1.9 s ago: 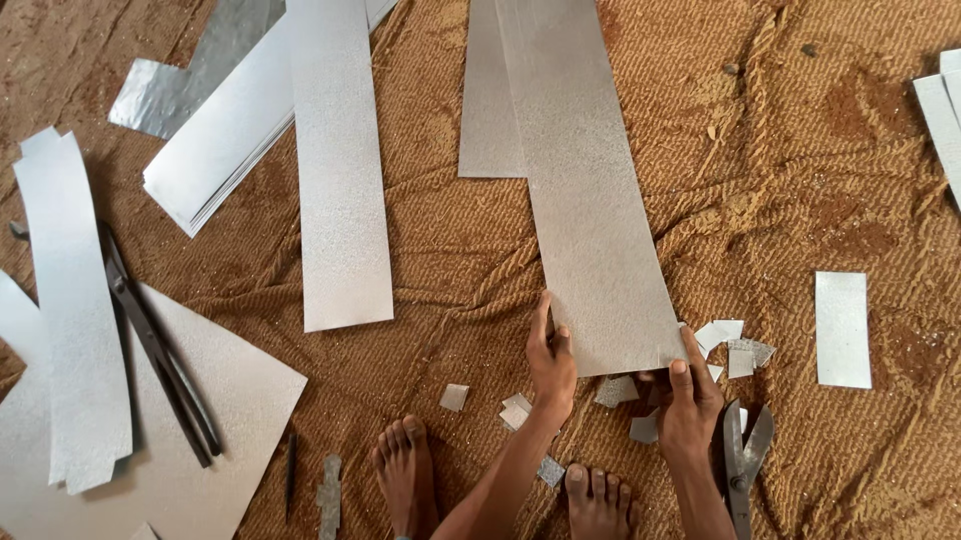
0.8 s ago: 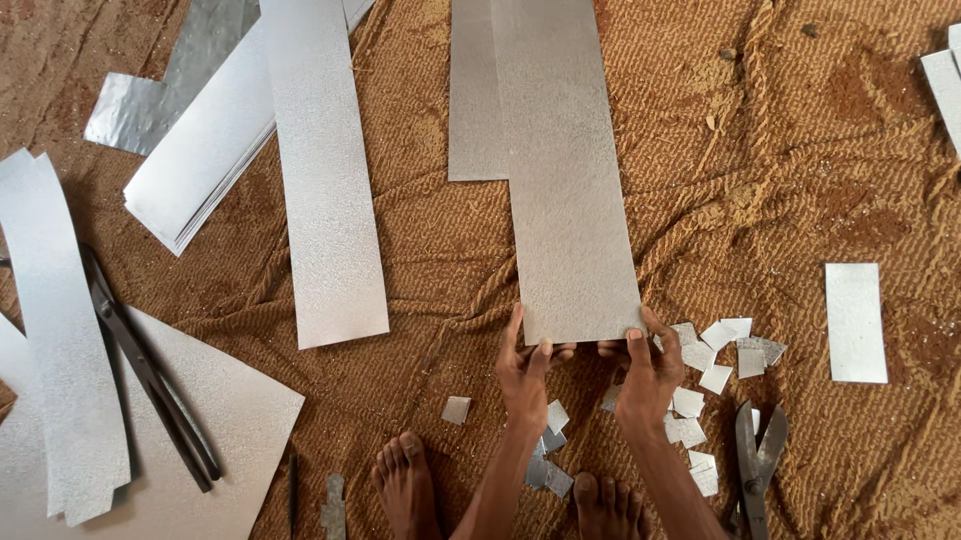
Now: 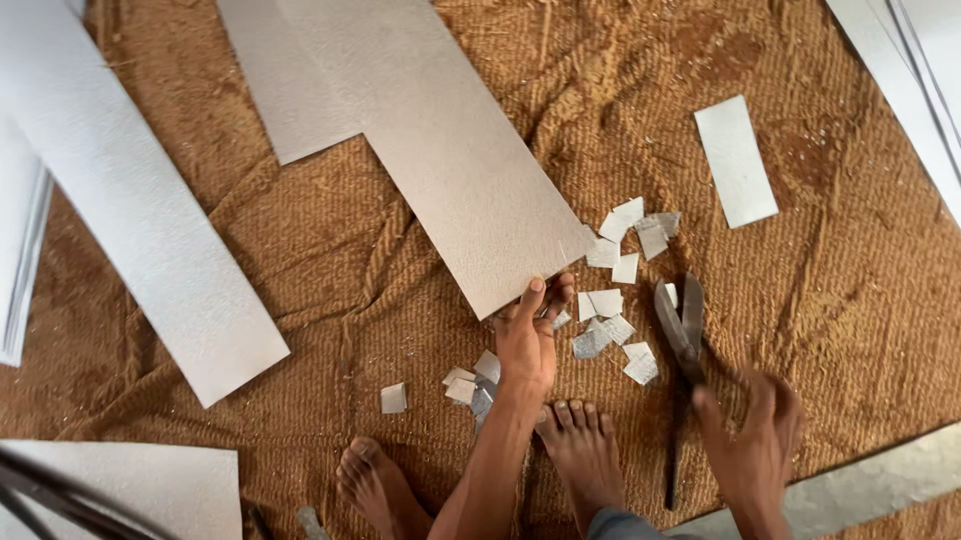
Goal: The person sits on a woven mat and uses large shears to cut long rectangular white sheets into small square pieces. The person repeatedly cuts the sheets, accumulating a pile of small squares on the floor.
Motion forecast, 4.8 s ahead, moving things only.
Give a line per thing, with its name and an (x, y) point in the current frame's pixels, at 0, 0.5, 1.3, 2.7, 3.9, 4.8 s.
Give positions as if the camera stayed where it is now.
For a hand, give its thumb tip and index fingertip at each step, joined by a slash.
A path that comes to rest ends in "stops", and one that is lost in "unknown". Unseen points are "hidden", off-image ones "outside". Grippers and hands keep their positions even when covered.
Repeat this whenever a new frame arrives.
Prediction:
long silver metal sheet: (443, 135) (459, 142) (461, 181) (463, 191) (467, 209) (477, 222)
large metal shears: (688, 368) (674, 400) (607, 366) (598, 348) (581, 373) (580, 367)
left hand: (540, 284)/(539, 274) (569, 285)/(566, 278) (544, 291)/(548, 292) (538, 287)/(542, 285) (474, 315)/(492, 325) (473, 315)/(492, 330)
right hand: (694, 395)/(745, 364) (669, 510)/(679, 503) (642, 488)/(630, 416) (606, 420)/(621, 452) (656, 466)/(650, 415) (647, 461)/(656, 414)

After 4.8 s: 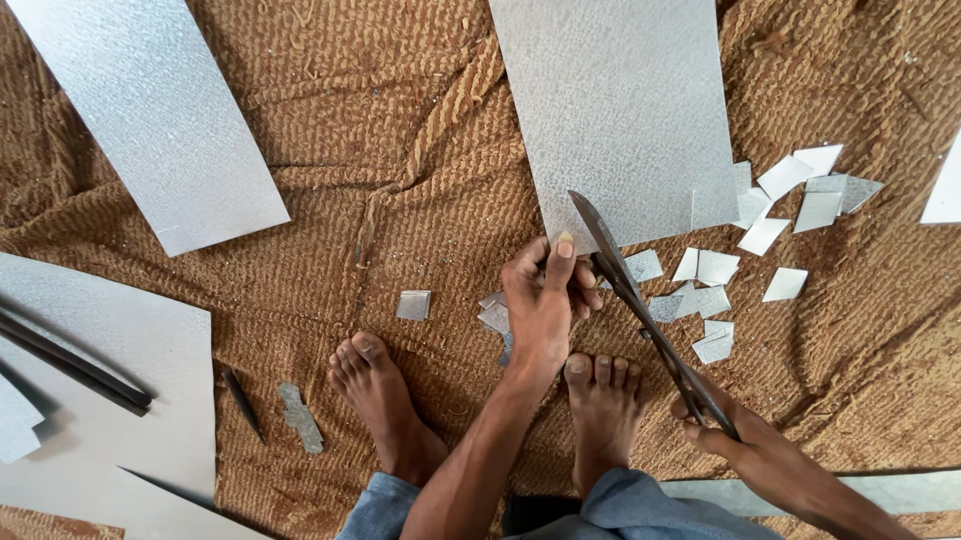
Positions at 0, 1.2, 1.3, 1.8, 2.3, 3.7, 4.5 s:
long silver metal sheet: (619, 105) (618, 118) (617, 117) (604, 106) (374, 114) (385, 134) (387, 143)
large metal shears: (643, 315) (637, 304) (638, 303) (653, 308) (620, 275) (555, 257) (578, 260)
left hand: (566, 238)/(584, 263) (567, 240)/(584, 261) (569, 242)/(585, 261) (558, 252)/(576, 262) (278, 251)/(300, 251) (394, 246)/(395, 264) (411, 267)/(408, 252)
right hand: (688, 433)/(699, 379) (676, 394)/(686, 394) (676, 392)/(686, 392) (713, 435)/(720, 394) (728, 348)/(718, 314) (636, 323)/(667, 299) (684, 304)/(697, 295)

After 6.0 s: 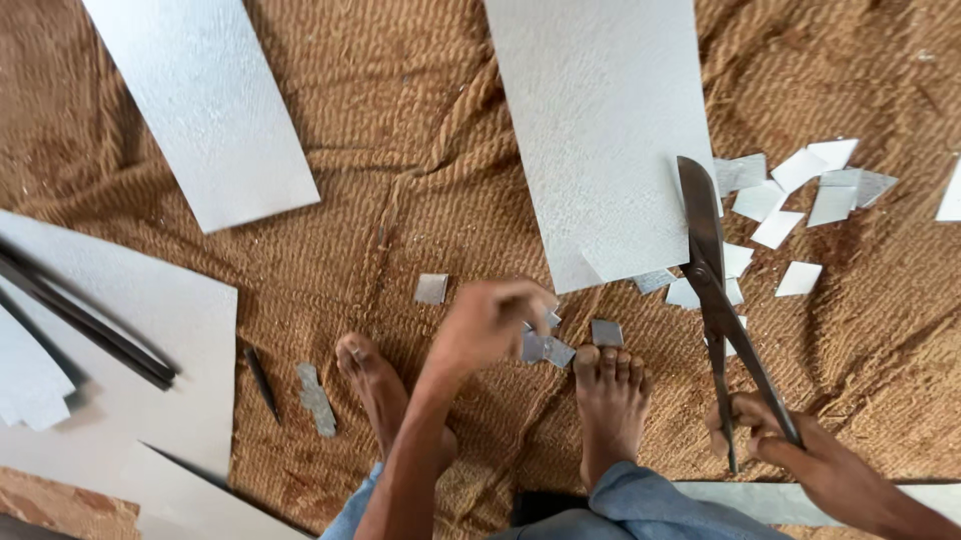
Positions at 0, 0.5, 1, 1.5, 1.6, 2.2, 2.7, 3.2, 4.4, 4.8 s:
long silver metal sheet: (604, 105) (614, 8) (430, 11) (396, 103) (422, 103) (460, 109) (459, 108) (463, 108) (461, 123) (448, 130)
large metal shears: (715, 300) (744, 271) (711, 257) (746, 310) (739, 331) (739, 300) (740, 298) (743, 298) (749, 291) (723, 313)
left hand: (542, 297)/(547, 292) (606, 202)/(604, 201) (558, 232)/(555, 242) (631, 199)/(633, 193) (683, 180)/(679, 177) (709, 215)/(703, 216) (703, 221)/(696, 227) (704, 223)/(696, 224) (714, 241)/(702, 232) (697, 257)/(682, 255)
right hand: (747, 441)/(736, 407) (732, 409)/(705, 386) (724, 381)/(699, 357) (723, 424)/(724, 390) (683, 450)/(701, 402) (692, 430)/(695, 371) (681, 431)/(690, 361) (686, 428)/(681, 381) (691, 430)/(684, 409) (667, 433)/(658, 418)

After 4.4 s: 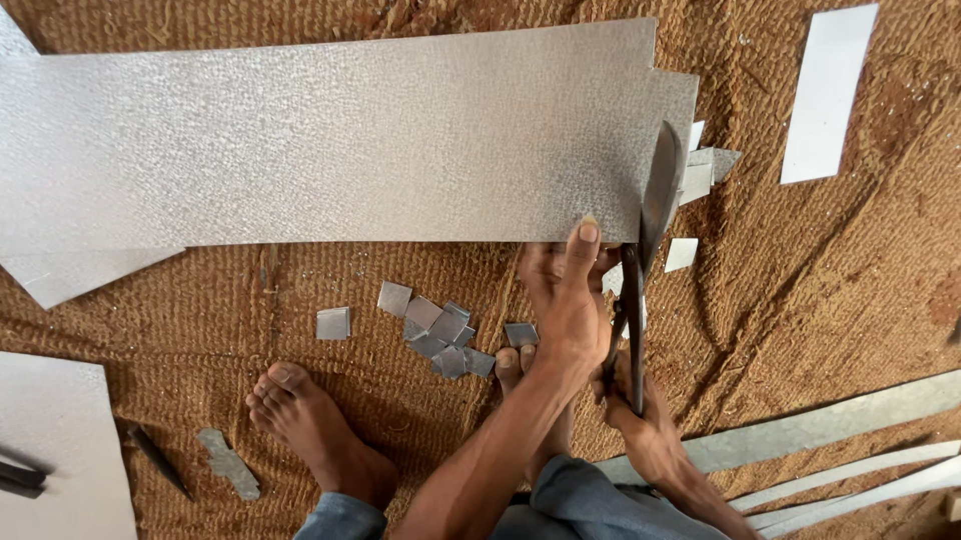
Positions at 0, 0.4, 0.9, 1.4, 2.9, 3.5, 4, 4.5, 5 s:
long silver metal sheet: (323, 147) (312, 156) (313, 134) (280, 147) (592, 128) outside outside outside outside
large metal shears: (638, 270) (621, 293) (640, 347) (681, 342) stops
left hand: (591, 233)/(581, 224) (581, 249)/(570, 248) (587, 207)/(576, 195) (582, 206)/(578, 195) (445, 167)/(438, 154) (364, 178)/(306, 123) (435, 140)/(417, 135) (437, 242)/(396, 203) (480, 246)/(449, 213)
right hand: (609, 409)/(602, 389) (590, 416)/(581, 402) (632, 479)/(622, 406) (753, 261)/(747, 242) (515, 348)/(525, 307) (536, 369)/(514, 330) (521, 308)/(530, 261) (568, 183)/(569, 150) (571, 190)/(574, 154)

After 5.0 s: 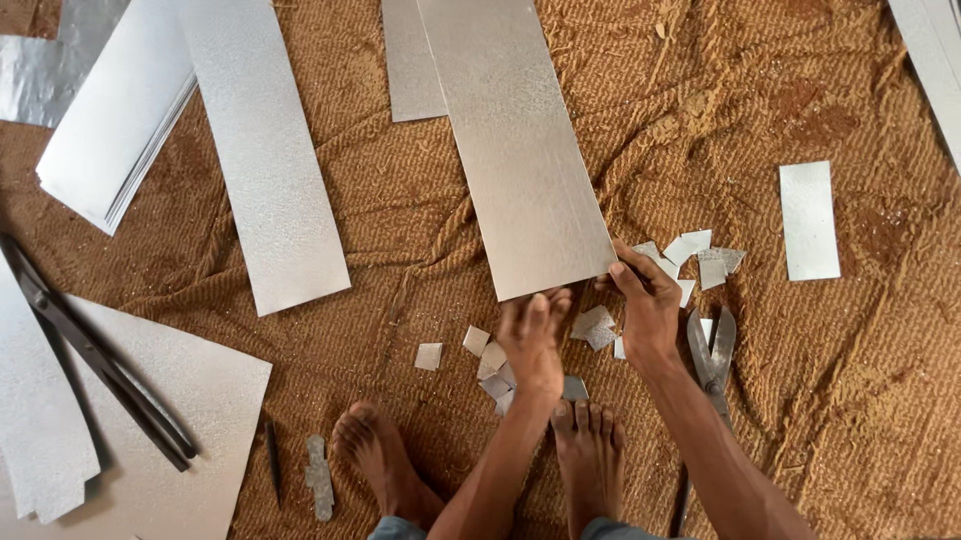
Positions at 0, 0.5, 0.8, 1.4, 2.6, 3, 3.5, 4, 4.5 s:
long silver metal sheet: (510, 135) (515, 142) (517, 149) (535, 164) (532, 180) (530, 180) (532, 185) (544, 184) (540, 187)
large metal shears: (713, 397) (713, 397) (713, 397) (697, 431) (641, 369) (639, 353) (639, 368) (648, 362) (640, 410)
left hand: (542, 295)/(523, 279) (563, 279)/(564, 273) (561, 279)/(567, 283) (596, 286)/(599, 287) (594, 289)/(604, 297) (592, 290)/(602, 297) (592, 290)/(603, 298) (546, 302)/(555, 315) (527, 298)/(537, 315)
right hand: (613, 270)/(616, 246) (609, 265)/(617, 241) (709, 402)/(759, 382) outside (640, 498)/(645, 454) (643, 437)/(634, 461) (638, 457)/(650, 498) (654, 460)/(660, 478) (697, 525)/(692, 475)

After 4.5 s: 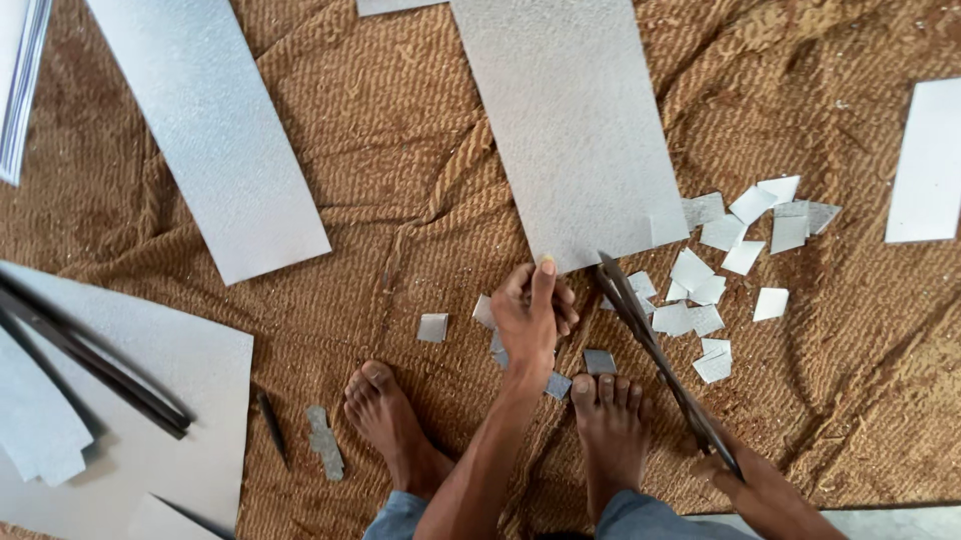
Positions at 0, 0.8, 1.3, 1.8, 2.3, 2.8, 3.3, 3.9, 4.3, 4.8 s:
long silver metal sheet: (568, 112) (581, 120) (581, 130) (584, 136) (557, 120) (388, 133) (388, 142) (397, 151) (402, 152) (404, 155)
large metal shears: (662, 364) (640, 335) (636, 342) (632, 337) (668, 382) (589, 289) (538, 281) stops
left hand: (547, 262)/(559, 280) (561, 267)/(575, 285) (561, 268)/(575, 288) (561, 270)/(575, 288) (528, 272)/(540, 273) (316, 288)/(316, 284) (390, 278)/(394, 281) (401, 275)/(405, 280) (406, 273)/(410, 278) (408, 273)/(409, 273)
right hand: (710, 473)/(707, 421) (703, 462)/(680, 380) (674, 427)/(689, 414) (675, 427)/(684, 424) (729, 470)/(726, 452) (691, 342)/(665, 295) (638, 327)/(621, 289) (630, 342)/(612, 291) (609, 326)/(631, 294) (617, 328)/(638, 314)

